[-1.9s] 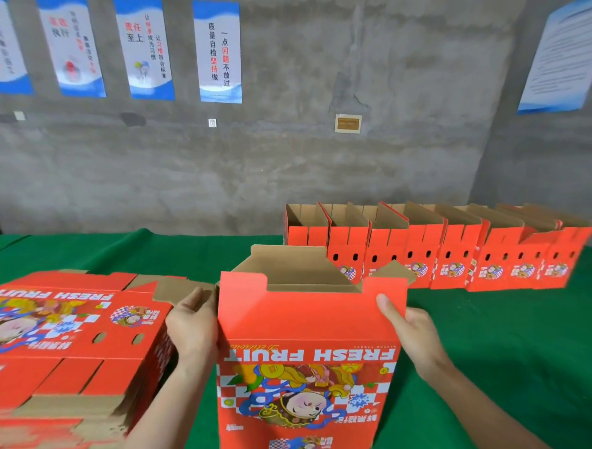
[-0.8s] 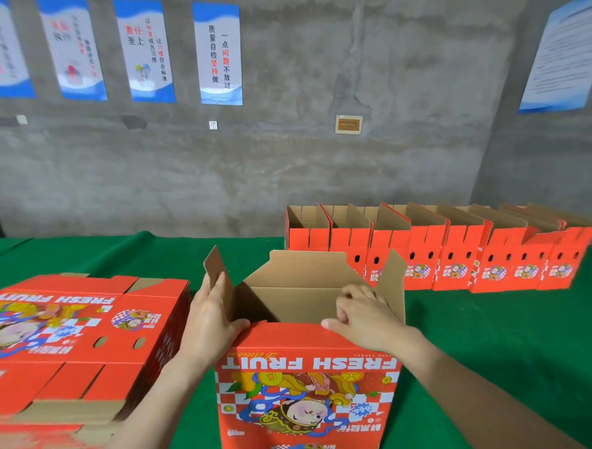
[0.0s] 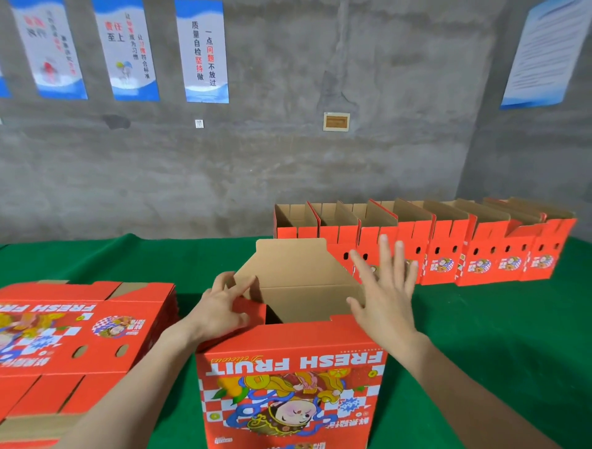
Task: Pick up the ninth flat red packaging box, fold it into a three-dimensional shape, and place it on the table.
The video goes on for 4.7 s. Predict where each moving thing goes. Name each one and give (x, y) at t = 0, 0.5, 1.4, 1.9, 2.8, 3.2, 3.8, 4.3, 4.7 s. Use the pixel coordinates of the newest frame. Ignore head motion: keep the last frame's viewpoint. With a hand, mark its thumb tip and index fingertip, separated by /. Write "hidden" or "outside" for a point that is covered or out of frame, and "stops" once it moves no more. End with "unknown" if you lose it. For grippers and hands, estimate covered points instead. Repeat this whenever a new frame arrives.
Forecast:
red fruit packaging box: (291, 361) (292, 361) (294, 373) (296, 373) (277, 348) (280, 307) (243, 324) (226, 273) (246, 246)
left hand: (247, 320)/(252, 276) (244, 317)/(251, 273) (265, 321)/(254, 302) (270, 329)/(258, 287) (189, 275)/(190, 290) (177, 312)/(188, 291) (222, 333)/(217, 316) (211, 287)/(209, 271) (231, 258)/(233, 236)
right hand: (349, 296)/(352, 248) (340, 309)/(332, 287) (339, 304)/(339, 282) (330, 314)/(338, 287) (365, 304)/(347, 311) (339, 354)/(348, 294) (258, 408)/(234, 368) (240, 344)/(226, 307) (259, 293)/(244, 266)

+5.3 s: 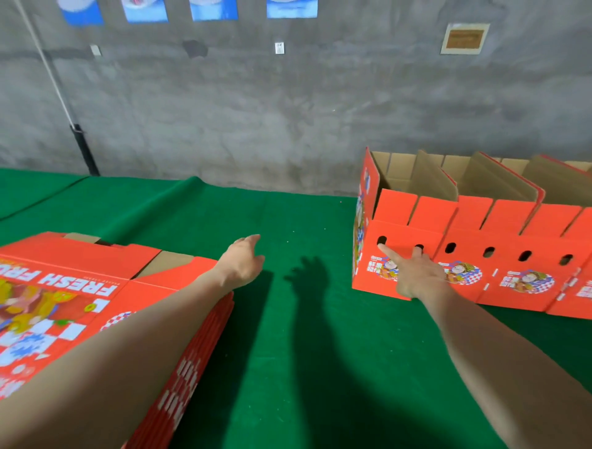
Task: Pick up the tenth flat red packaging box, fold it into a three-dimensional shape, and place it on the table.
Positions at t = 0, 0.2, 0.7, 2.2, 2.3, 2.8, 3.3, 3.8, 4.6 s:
red fruit packaging box: (69, 319) (69, 319) (32, 348) outside outside outside outside outside outside
left hand: (259, 255)/(255, 232) (232, 259)/(228, 238) (120, 334)/(103, 302) outside/(249, 433) outside/(269, 434) (159, 323)/(290, 388) outside outside outside/(266, 399)
right hand: (410, 278)/(382, 240) (404, 284)/(388, 245) (174, 360)/(202, 344) outside outside unknown

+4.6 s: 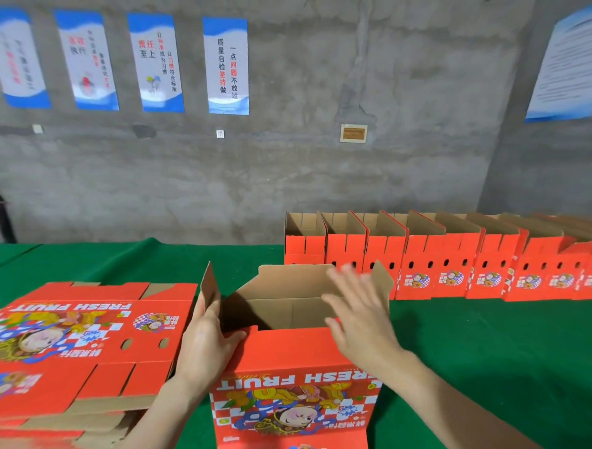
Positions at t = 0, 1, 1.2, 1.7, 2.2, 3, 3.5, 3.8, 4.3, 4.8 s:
red fruit packaging box: (296, 366) (291, 358) (289, 359) (291, 369) (292, 370) (294, 360) (282, 320) (299, 307) (277, 340) (243, 312)
left hand: (244, 333)/(224, 294) (249, 315)/(254, 289) (250, 312)/(258, 283) (247, 311)/(262, 310) (270, 331)/(262, 287) (230, 291)/(230, 285) (195, 285)/(201, 287) (229, 317)/(213, 303) (254, 310)/(243, 302) (223, 293)/(216, 285)
right hand: (328, 325)/(323, 296) (360, 292)/(378, 259) (338, 323)/(330, 307) (334, 296)/(334, 291) (314, 322)/(328, 286) (354, 324)/(351, 341) (353, 316)/(350, 287) (326, 350)/(325, 303) (289, 416)/(269, 381) (257, 378)/(231, 342)

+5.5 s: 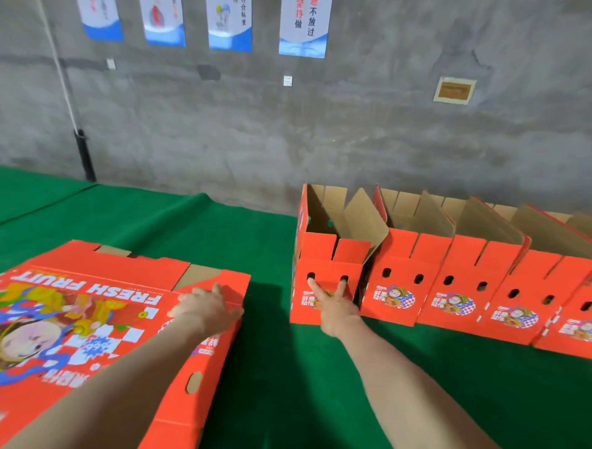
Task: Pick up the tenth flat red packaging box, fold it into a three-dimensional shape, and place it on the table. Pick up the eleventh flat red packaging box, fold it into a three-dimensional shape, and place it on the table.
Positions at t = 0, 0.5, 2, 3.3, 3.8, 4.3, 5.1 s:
red fruit packaging box: (331, 257) (363, 253) hidden hidden hidden hidden hidden
red fruit packaging box: (92, 343) (90, 340) outside hidden hidden hidden hidden
left hand: (241, 307)/(216, 282) (238, 314)/(211, 288) (196, 331)/(157, 289) (197, 418)/outside unknown
right hand: (336, 319)/(310, 274) (368, 296)/(343, 259) (462, 343)/(465, 330) outside outside outside outside

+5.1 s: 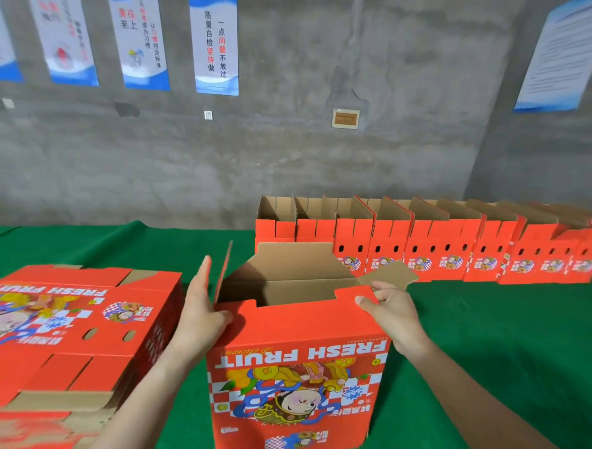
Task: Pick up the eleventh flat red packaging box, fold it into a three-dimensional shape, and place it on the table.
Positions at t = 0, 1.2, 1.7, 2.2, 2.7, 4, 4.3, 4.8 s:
red fruit packaging box: (296, 356) (301, 353) (298, 357) (297, 364) (296, 366) (281, 320) (278, 327) (277, 325)
left hand: (227, 318)/(209, 259) (245, 313)/(256, 270) (246, 311)/(258, 263) (265, 303)/(260, 283) (266, 311)/(257, 279) (194, 275)/(210, 268) (186, 291)/(182, 294) (248, 323)/(241, 308)
right hand: (357, 297)/(364, 316) (372, 284)/(404, 232) (343, 315)/(341, 315) (341, 299)/(341, 279) (333, 311)/(335, 282) (364, 297)/(346, 321) (336, 335)/(338, 309) (279, 383)/(279, 363)

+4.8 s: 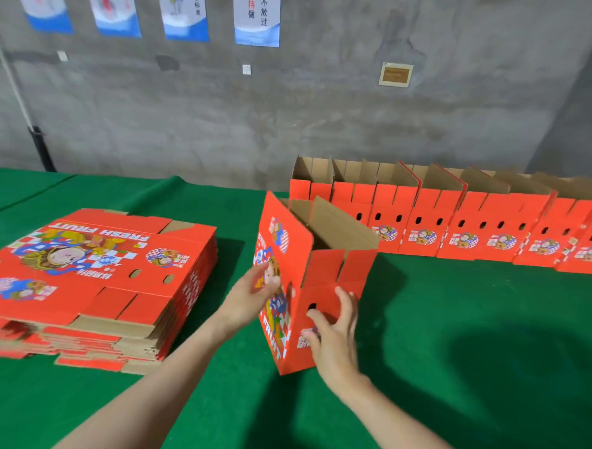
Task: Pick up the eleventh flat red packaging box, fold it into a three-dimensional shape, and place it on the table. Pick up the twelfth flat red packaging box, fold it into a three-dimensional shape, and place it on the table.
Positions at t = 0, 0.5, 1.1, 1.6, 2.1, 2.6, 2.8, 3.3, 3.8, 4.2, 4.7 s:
red fruit packaging box: (310, 282) (271, 268) (241, 222) (263, 197) (278, 199) (297, 201) (291, 196) (293, 164) stops
red fruit packaging box: (97, 264) (97, 264) (97, 264) (97, 264) (97, 264) (97, 264) (144, 198) (113, 210) (175, 178) (285, 244) (293, 271)
left hand: (278, 279)/(272, 264) (262, 263)/(261, 243) (199, 243)/(196, 232) (205, 243)/(196, 235) (204, 246)/(195, 236) (204, 246)/(196, 235) (208, 251)/(195, 238) (186, 271)/(180, 256) (189, 251)/(178, 230) (222, 203)/(222, 209) (225, 244)/(226, 233)
right hand: (305, 339)/(306, 321) (284, 341)/(272, 309) (264, 287)/(245, 252) (270, 234)/(254, 209) (283, 229)/(266, 208) (297, 232)/(286, 209) (273, 232)/(276, 213) (214, 260)/(210, 275) (326, 237)/(328, 234) (423, 250)/(413, 260) (353, 246)/(369, 245)

